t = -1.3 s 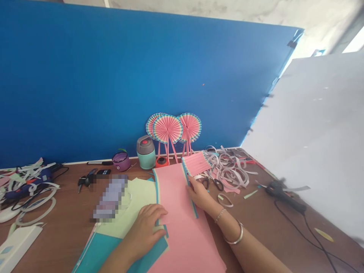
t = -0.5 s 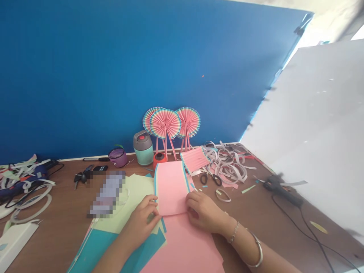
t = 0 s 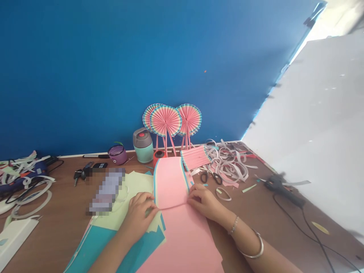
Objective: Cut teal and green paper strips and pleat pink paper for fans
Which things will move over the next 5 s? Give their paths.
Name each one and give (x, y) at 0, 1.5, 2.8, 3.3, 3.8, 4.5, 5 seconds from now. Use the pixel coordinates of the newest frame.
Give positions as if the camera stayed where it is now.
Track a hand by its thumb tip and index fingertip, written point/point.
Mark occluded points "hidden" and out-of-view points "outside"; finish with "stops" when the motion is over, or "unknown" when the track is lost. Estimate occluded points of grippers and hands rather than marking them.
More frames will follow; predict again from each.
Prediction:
left hand: (156, 208)/(155, 214) (155, 213)/(173, 207) (156, 208)/(156, 212) (153, 203)/(150, 211) (152, 198)/(149, 202) (157, 193)/(163, 191) (153, 191)/(166, 191)
right hand: (191, 200)/(192, 205) (187, 206)/(177, 207) (195, 201)/(195, 204) (193, 201)/(190, 204) (189, 195)/(190, 200) (188, 200)/(184, 191) (196, 186)/(187, 188)

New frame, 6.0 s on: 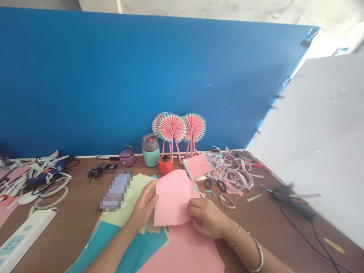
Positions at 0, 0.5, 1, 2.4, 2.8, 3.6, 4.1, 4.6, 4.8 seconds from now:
pink paper sheet with teal and green borders: (174, 197) (169, 193) (171, 187) stops
left hand: (157, 195)/(157, 180) (153, 196)/(159, 187) (166, 217)/(170, 217) (158, 208)/(155, 217) (159, 207)/(153, 216) (158, 208)/(153, 217) (158, 208)/(154, 217) (156, 210)/(169, 203) (156, 213)/(175, 208)
right hand: (200, 220)/(194, 222) (193, 212)/(189, 215) (192, 207)/(188, 209) (189, 197)/(194, 204) stops

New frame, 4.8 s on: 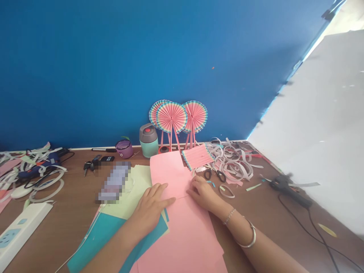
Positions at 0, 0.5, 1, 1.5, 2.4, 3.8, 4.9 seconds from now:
pink paper sheet with teal and green borders: (170, 177) (170, 177) (171, 177) (170, 177) (171, 173) (176, 182) (174, 179)
left hand: (156, 204)/(175, 199) (156, 205)/(174, 200) (151, 205)/(162, 211) (148, 204)/(162, 211) (156, 202)/(161, 209) (159, 198)/(168, 193) (166, 203)/(165, 207)
right hand: (190, 189)/(194, 194) (186, 198)/(183, 201) (203, 193)/(195, 198) (190, 197)/(186, 199) (192, 192)/(188, 195) (196, 194)/(191, 197) (194, 198)/(189, 199)

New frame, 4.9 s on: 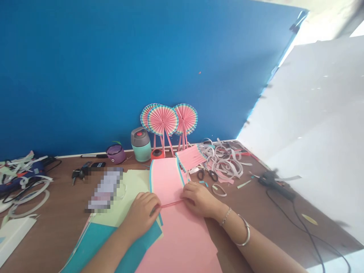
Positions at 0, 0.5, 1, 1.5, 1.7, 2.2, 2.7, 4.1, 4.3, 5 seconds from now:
pink paper sheet with teal and green borders: (167, 181) (167, 180) (167, 180) (167, 180) (167, 180) (167, 180) (167, 180) (170, 180) (178, 186) (166, 182)
left hand: (159, 207)/(159, 210) (155, 202)/(155, 208) (155, 198)/(151, 206) (155, 199)/(151, 206) (154, 200)/(152, 205) (154, 203)/(171, 199) (145, 207)/(156, 209) (160, 199)/(160, 207) (150, 207)/(155, 204) (160, 206)/(163, 209)
right hand: (188, 199)/(183, 201) (187, 194)/(189, 198) (185, 192)/(189, 197) (185, 192)/(189, 196) (186, 192)/(189, 197) (181, 200)/(171, 200) (194, 197)/(183, 199) (178, 209)/(176, 211) (183, 217)/(185, 214) (188, 202)/(184, 204)

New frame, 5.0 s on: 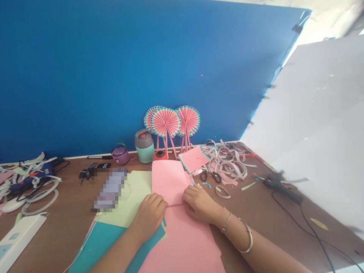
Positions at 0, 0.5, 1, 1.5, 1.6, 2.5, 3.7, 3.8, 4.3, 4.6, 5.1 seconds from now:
left hand: (164, 206)/(166, 210) (157, 202)/(157, 208) (155, 198)/(153, 204) (154, 200)/(153, 204) (154, 200)/(156, 202) (142, 205)/(155, 210) (166, 200)/(161, 212) (160, 200)/(159, 209) (161, 204)/(170, 192) (165, 204)/(168, 206) (156, 203)/(155, 211)
right hand: (191, 204)/(187, 205) (189, 197)/(192, 202) (188, 195)/(194, 199) (188, 195)/(193, 198) (189, 196)/(192, 198) (195, 201)/(189, 205) (180, 210)/(174, 212) (181, 209)/(173, 210) (183, 207)/(177, 201) (184, 205)/(181, 204) (186, 197)/(184, 200)

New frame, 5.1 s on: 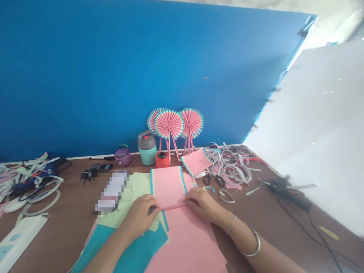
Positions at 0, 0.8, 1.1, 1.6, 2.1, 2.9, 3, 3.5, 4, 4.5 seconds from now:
left hand: (158, 207)/(157, 215) (154, 202)/(153, 208) (153, 202)/(154, 207) (153, 207)/(169, 204) (154, 210)/(168, 205) (146, 211)/(157, 214) (144, 210)/(155, 215) (141, 202)/(147, 211) (157, 216)/(165, 219) unknown
right hand: (189, 201)/(187, 204) (190, 199)/(188, 202) (190, 198)/(188, 201) (188, 202)/(177, 201) (186, 205)/(178, 204) (194, 203)/(188, 206) (196, 204)/(190, 207) (190, 199)/(192, 204) (189, 196)/(190, 202) (184, 210)/(178, 210)

